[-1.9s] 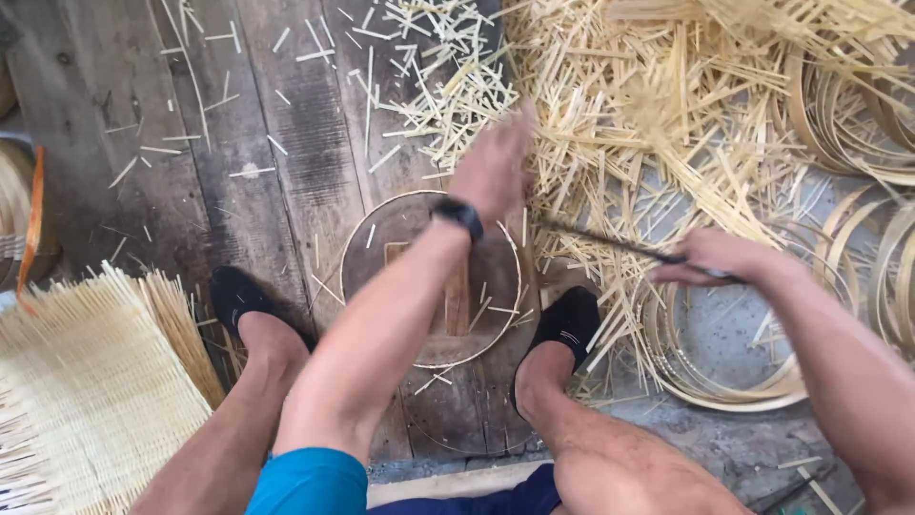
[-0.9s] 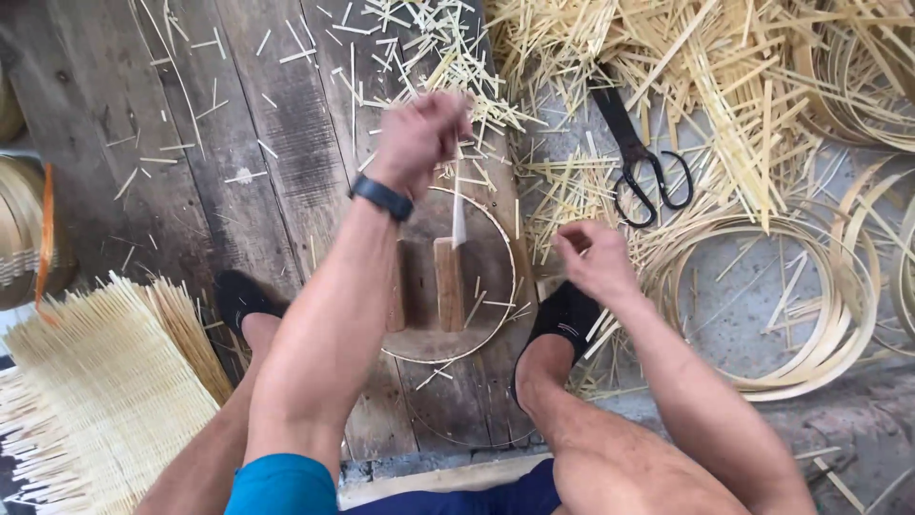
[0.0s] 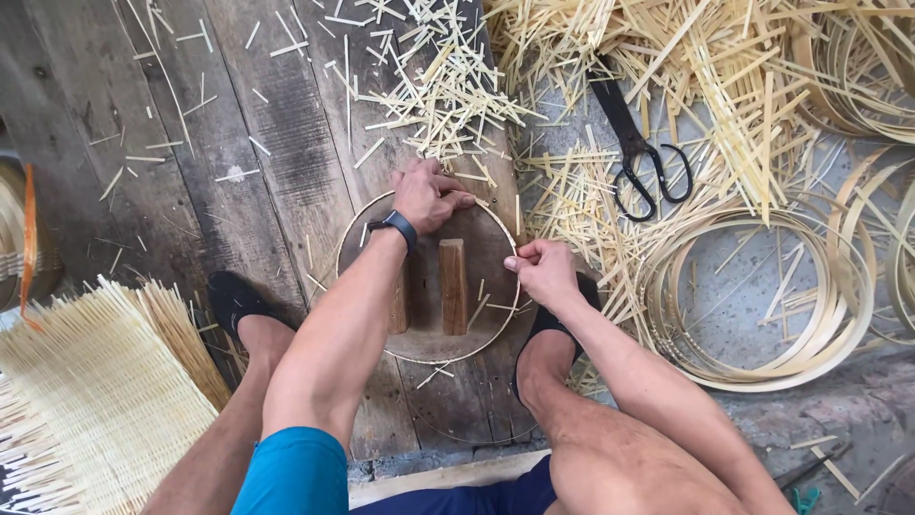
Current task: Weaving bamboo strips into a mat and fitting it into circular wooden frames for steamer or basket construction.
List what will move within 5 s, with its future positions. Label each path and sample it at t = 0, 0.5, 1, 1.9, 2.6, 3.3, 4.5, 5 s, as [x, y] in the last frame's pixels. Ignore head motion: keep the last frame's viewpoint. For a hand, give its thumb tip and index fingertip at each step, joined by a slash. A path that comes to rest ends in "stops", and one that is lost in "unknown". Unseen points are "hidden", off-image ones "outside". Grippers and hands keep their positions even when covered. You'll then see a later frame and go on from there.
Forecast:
round dark wooden mold with two handles: [427, 278] [428, 284] [431, 280] [437, 260] [453, 240] [457, 241] [527, 289] [499, 266]
round woven bamboo tray: [427, 278] [427, 285] [428, 282] [434, 263] [414, 228] [422, 212] [425, 243] [373, 188]
left hand: [469, 200]/[460, 190] [353, 240]/[347, 237] [343, 289]/[342, 309] [435, 334]/[435, 324] [401, 309]/[370, 261] [368, 239]/[385, 218] [337, 182]/[331, 179] [413, 299]/[425, 266]
right hand: [507, 262]/[515, 260] [510, 281]/[528, 290] [509, 288]/[531, 298] [511, 294]/[511, 295] [460, 248]/[458, 219] [457, 268]/[450, 230] [555, 282]/[543, 294] [571, 274]/[554, 285]

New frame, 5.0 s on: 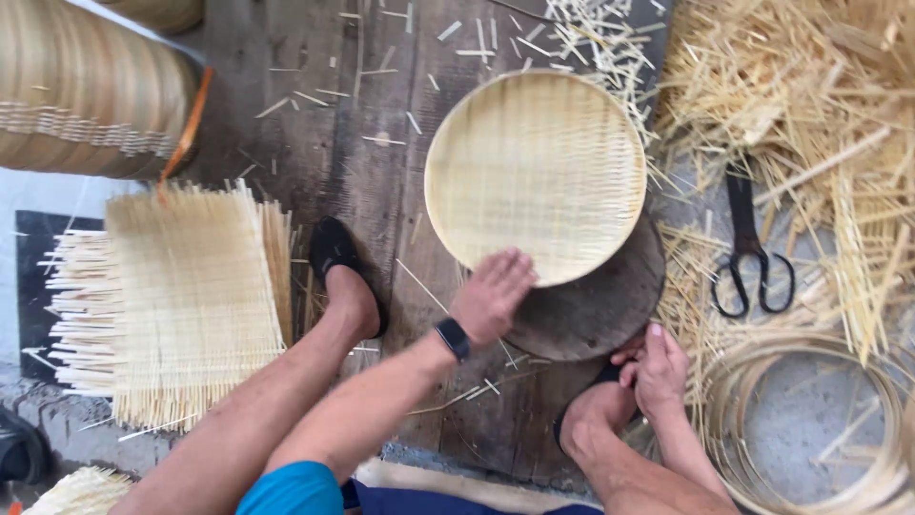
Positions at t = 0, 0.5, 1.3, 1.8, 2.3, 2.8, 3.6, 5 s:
round dark wooden mold with two handles: [589, 293] [574, 276] [570, 262] [562, 280] [568, 276] [541, 253] hidden hidden
round woven bamboo tray: [535, 177] [292, 39] [305, 34] [330, 17] [366, 8] stops
square woven bamboo mat: [193, 303] [193, 303] [193, 303] [193, 303] [193, 303] [178, 299] [556, 255] [541, 232]
left hand: [505, 291]/[530, 265] [338, 125]/[345, 107] [311, 201]/[277, 158] [347, 116]/[360, 93] [334, 175]/[278, 126] [233, 284]/[226, 282] [544, 376]/[565, 342] [462, 233]/[432, 217]
right hand: [656, 326]/[632, 331] [659, 331]/[636, 337] [626, 320]/[616, 343] [618, 340]/[608, 355] [620, 332]/[610, 343] [563, 345]/[556, 361] [652, 290]/[649, 277] [708, 420]/[767, 402]

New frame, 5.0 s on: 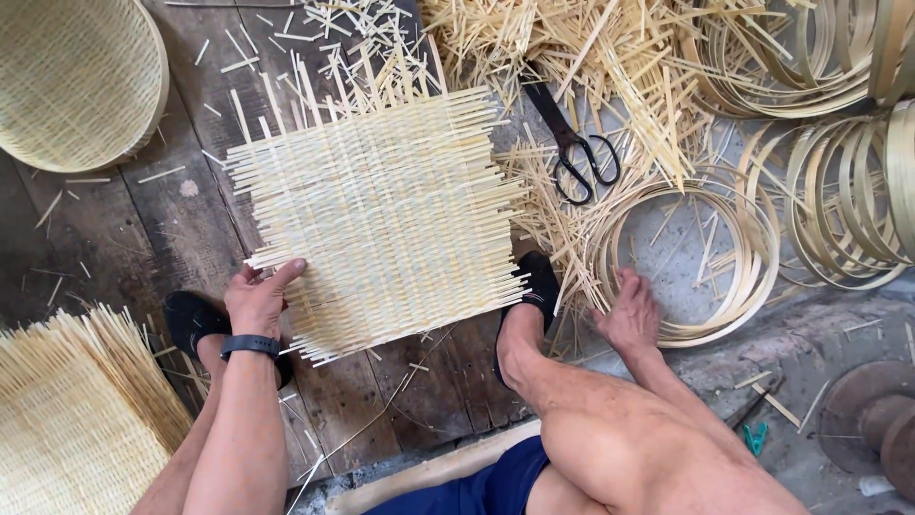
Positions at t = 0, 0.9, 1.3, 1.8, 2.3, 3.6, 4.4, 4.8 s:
thin bamboo hoop: [686, 257] [757, 227] [755, 228] [853, 121] [403, 133] [394, 166] [374, 197] [366, 180]
left hand: [300, 260]/[268, 258] [304, 250]/[252, 255] [303, 250]/[242, 253] [312, 222]/[242, 209] [247, 198]/[283, 180] [261, 246]/[291, 256] [232, 219]/[261, 235] [216, 227]/[240, 225]
right hand: [595, 307]/[627, 269] [695, 311]/[720, 275] [685, 309]/[720, 282] [758, 260]/[759, 251] [594, 152]/[540, 136] [554, 131]/[511, 155] [504, 158]/[495, 118] [495, 156]/[490, 133]

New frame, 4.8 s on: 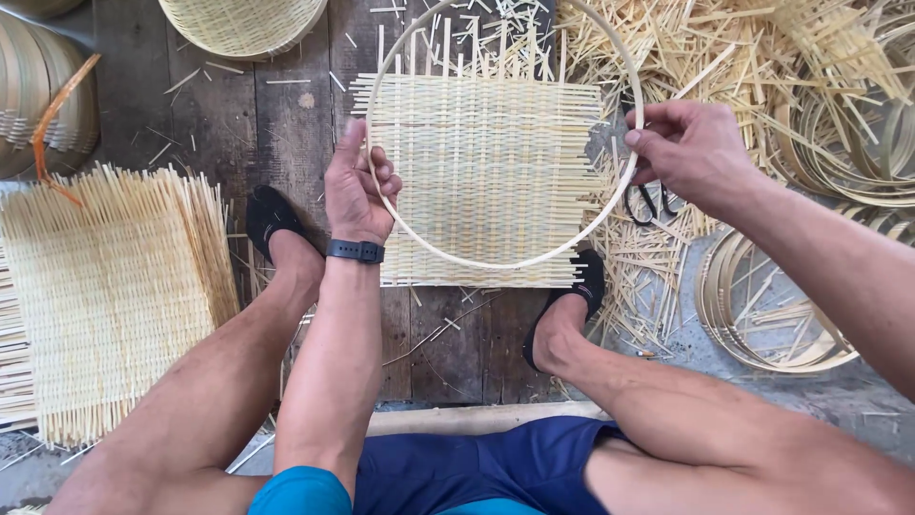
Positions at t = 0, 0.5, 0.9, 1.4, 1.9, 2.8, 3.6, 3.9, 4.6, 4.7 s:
square woven bamboo mat: [478, 179] [478, 179] [478, 179] [478, 179] [478, 179] [490, 172] [485, 160] [482, 169] stops
thin bamboo hoop: [503, 126] [483, 182] [487, 181] [483, 185] [482, 185] [491, 168] [488, 151] [484, 163] [483, 171] [483, 171]
left hand: [355, 126]/[372, 132] [393, 191]/[383, 181] [395, 191]/[380, 179] [394, 187]/[385, 181] [390, 188]/[382, 185] [474, 93]/[477, 81] [480, 79]/[463, 103] [478, 80]/[461, 105] [393, 101]/[394, 117] [367, 113]/[371, 126]
right hand: [630, 140]/[627, 120] [570, 184]/[575, 168] [570, 180]/[577, 171] [570, 179]/[578, 172] [569, 187]/[575, 180] [444, 271]/[450, 217] [515, 79]/[520, 85] [543, 93]/[543, 140] [578, 99]/[573, 119] [624, 83]/[614, 99]

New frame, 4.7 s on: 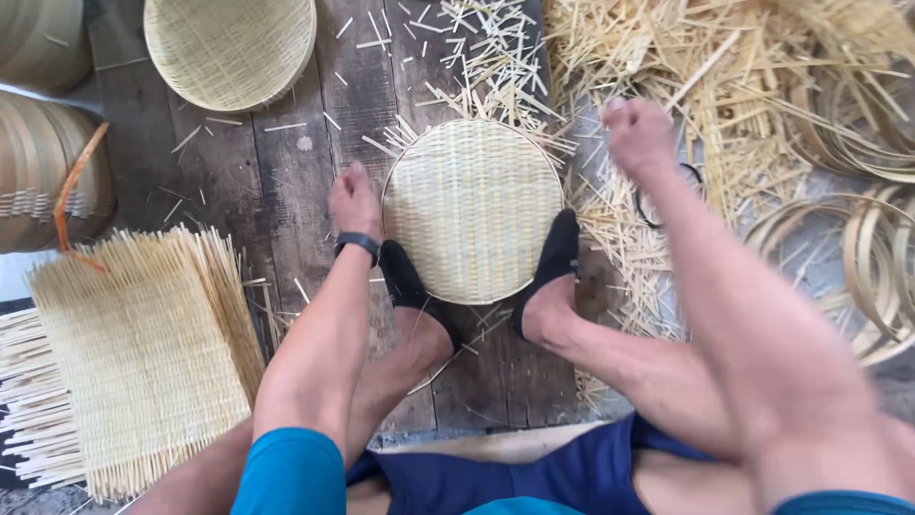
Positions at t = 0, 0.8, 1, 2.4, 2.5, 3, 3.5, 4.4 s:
large black scissors: [661, 183] [661, 183] [661, 183] [675, 189] [687, 178] [562, 202] [579, 221] [569, 189]
square woven bamboo mat: [473, 212] [475, 238] [485, 195] [480, 232] [475, 232] [473, 232] [481, 235] [482, 242]
thin bamboo hoop: [473, 212] [476, 239] [486, 195] [485, 224] [481, 227] [478, 228] [485, 232] [488, 239]
left hand: [361, 164]/[367, 173] [370, 210]/[380, 217] [331, 213]/[354, 205] [520, 246]/[450, 173] [516, 247]/[450, 176] [515, 243]/[447, 172] [525, 237]/[443, 183] [518, 269]/[471, 183]
right hand: [617, 104]/[610, 119] [557, 228]/[562, 238] [639, 192]/[612, 202] [651, 239]/[662, 223] [650, 239]/[661, 221] [551, 234]/[571, 252] [589, 253]/[625, 248] [595, 216]/[628, 201]

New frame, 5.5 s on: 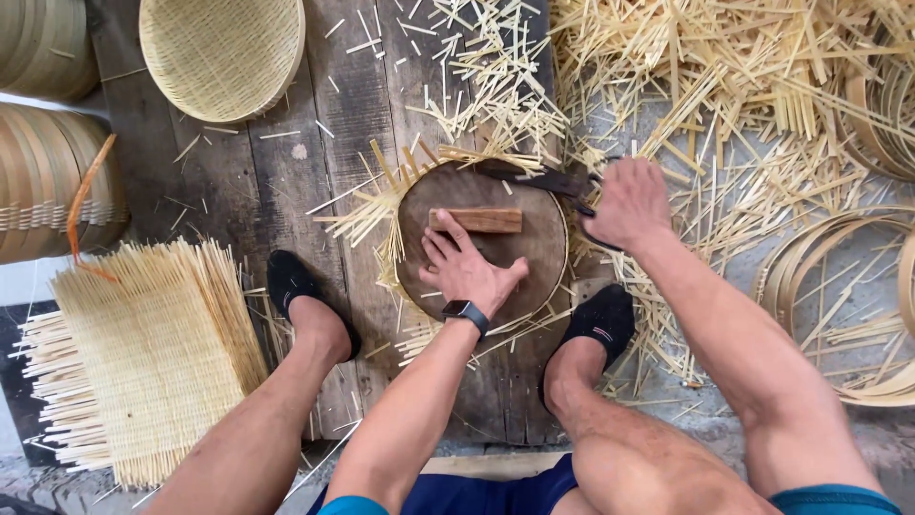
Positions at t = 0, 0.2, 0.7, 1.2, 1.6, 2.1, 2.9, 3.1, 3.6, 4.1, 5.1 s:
large black scissors: [560, 183] [587, 196] [590, 200] [572, 193] [573, 197] [551, 187] [579, 199] [555, 193] [578, 200] [576, 201] [656, 175]
round dark wooden mold with two handles: [480, 245] [479, 247] [479, 254] [472, 256] [475, 259] [476, 257] [461, 254] [459, 249] [476, 251] [480, 258] [474, 263]
square woven bamboo mat: [476, 245] [476, 247] [476, 254] [469, 253] [472, 256] [474, 256] [461, 254] [459, 249] [476, 251] [480, 258] [474, 263]
thin bamboo hoop: [480, 246] [479, 248] [479, 256] [472, 257] [475, 260] [476, 259] [461, 256] [459, 250] [476, 252] [480, 260] [474, 264]
left hand: [522, 265]/[434, 211] [513, 278]/[442, 205] [497, 304]/[470, 208] [492, 308]/[478, 213] [519, 283]/[469, 211] [505, 302]/[492, 219] [498, 281]/[463, 238] [510, 265]/[414, 226] [511, 300]/[456, 214] [491, 321]/[478, 220] [488, 167]/[476, 165]
right hand: [583, 215]/[620, 186] [613, 216]/[639, 211] [618, 220]/[639, 214] [611, 200]/[633, 197] [600, 218]/[617, 203] [579, 205]/[608, 187] [610, 215]/[639, 209] [582, 221]/[612, 192] [608, 225]/[639, 205] [607, 227]/[635, 198] [567, 243]/[573, 236]

